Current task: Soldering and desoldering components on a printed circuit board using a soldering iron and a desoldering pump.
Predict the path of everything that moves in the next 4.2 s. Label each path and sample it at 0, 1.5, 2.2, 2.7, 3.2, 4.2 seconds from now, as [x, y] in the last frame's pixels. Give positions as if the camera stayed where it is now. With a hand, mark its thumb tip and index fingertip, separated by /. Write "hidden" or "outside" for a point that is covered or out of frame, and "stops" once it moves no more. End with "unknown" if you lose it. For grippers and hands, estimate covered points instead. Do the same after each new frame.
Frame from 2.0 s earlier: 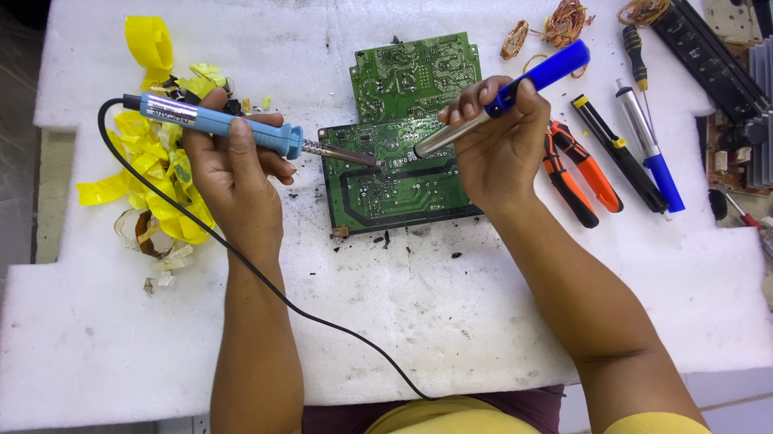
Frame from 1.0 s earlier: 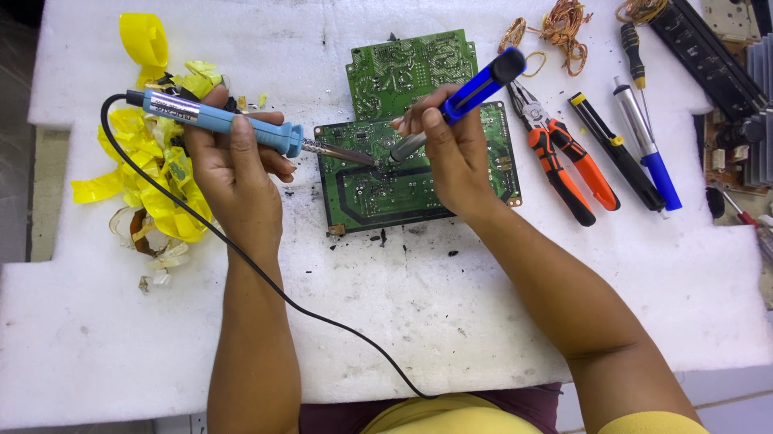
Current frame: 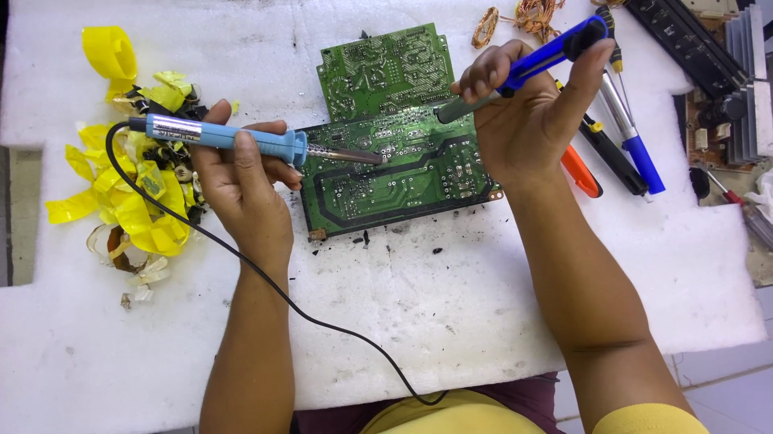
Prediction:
light blue soldering iron: [254, 140] [216, 140] [190, 141] [222, 140] [240, 140] [240, 140]
blue and silver desoldering pump: [510, 84] [450, 84] [529, 75] [510, 67] [497, 67] [482, 71]
left hand: [240, 136]/[229, 108] [196, 136]/[180, 108] [165, 136]/[151, 111] [201, 133]/[189, 107] [227, 132]/[214, 107] [227, 134]/[216, 109]
right hand: [604, 58]/[496, 86] [434, 94]/[419, 79] [639, 43]/[531, 73] [523, 41]/[503, 61] [508, 48]/[486, 62] [489, 64]/[464, 67]

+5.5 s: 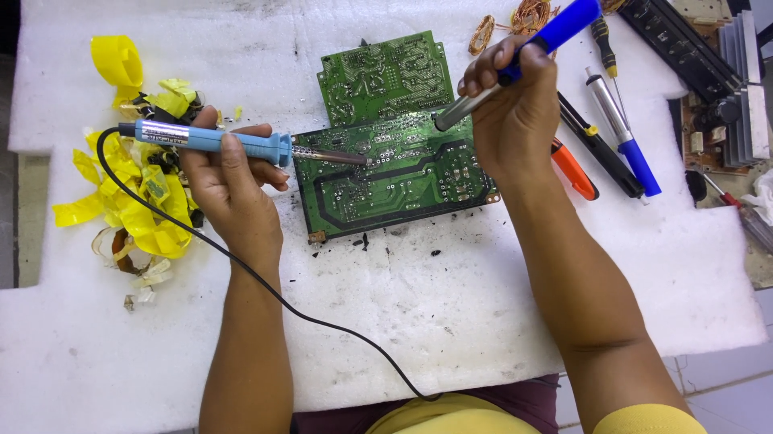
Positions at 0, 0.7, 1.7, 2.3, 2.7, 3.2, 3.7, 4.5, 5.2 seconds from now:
blue and silver desoldering pump: [515, 66] [485, 69] [507, 81] [486, 77] [476, 76] [471, 75] [526, 82] [471, 91] [446, 89]
right hand: [522, 51]/[504, 67] [480, 63]/[464, 61] [587, 47]/[504, 78] [490, 65]/[475, 79] [483, 67]/[459, 75] [460, 73]/[455, 55] [630, 49]/[526, 80] [479, 70]/[462, 87] [426, 98]/[421, 75]

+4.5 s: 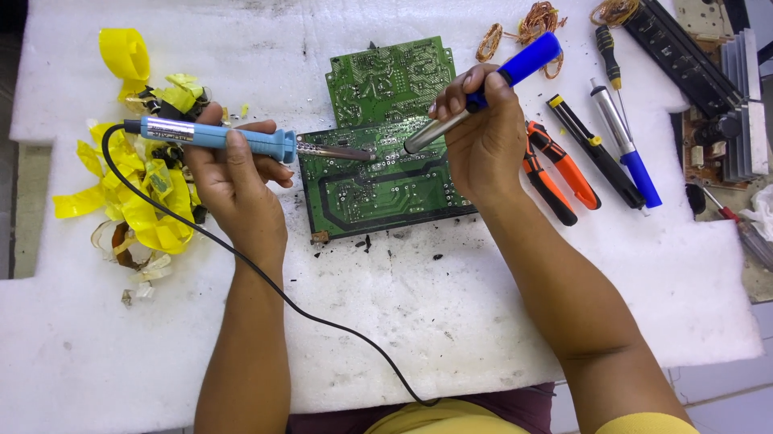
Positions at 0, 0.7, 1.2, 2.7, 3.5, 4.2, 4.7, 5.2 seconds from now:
light blue soldering iron: [248, 141] [250, 141] [252, 140] [271, 144] [272, 145] stops
blue and silver desoldering pump: [481, 96] [457, 94] [526, 62] [510, 100] [491, 98] [460, 100] [548, 86] [497, 98]
left hand: [230, 136]/[219, 112] [236, 136]/[226, 112] [233, 133]/[227, 110] [256, 135]/[249, 112] [258, 136]/[253, 112] [261, 138]/[256, 114] [263, 135]/[254, 114] [266, 134]/[259, 117]
right hand: [490, 76]/[472, 92] [437, 101]/[432, 79] [555, 29]/[522, 35] [544, 72]/[490, 107] [497, 83]/[468, 106] [451, 98]/[432, 95] [650, 46]/[539, 86] [502, 82]/[480, 99]

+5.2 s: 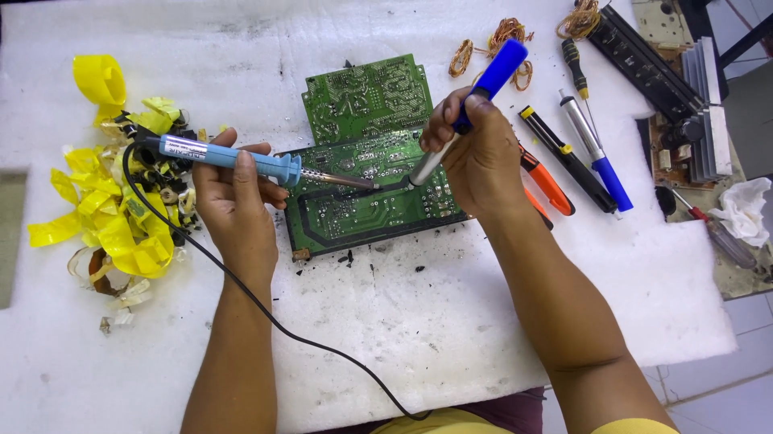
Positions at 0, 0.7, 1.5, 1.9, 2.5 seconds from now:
blue and silver desoldering pump: [466, 113] [453, 121] [425, 117] [480, 92] [473, 119]
right hand: [470, 98]/[451, 115] [455, 107]/[436, 123] [420, 119]/[403, 111] [525, 78]/[464, 85] [550, 101]/[456, 136]

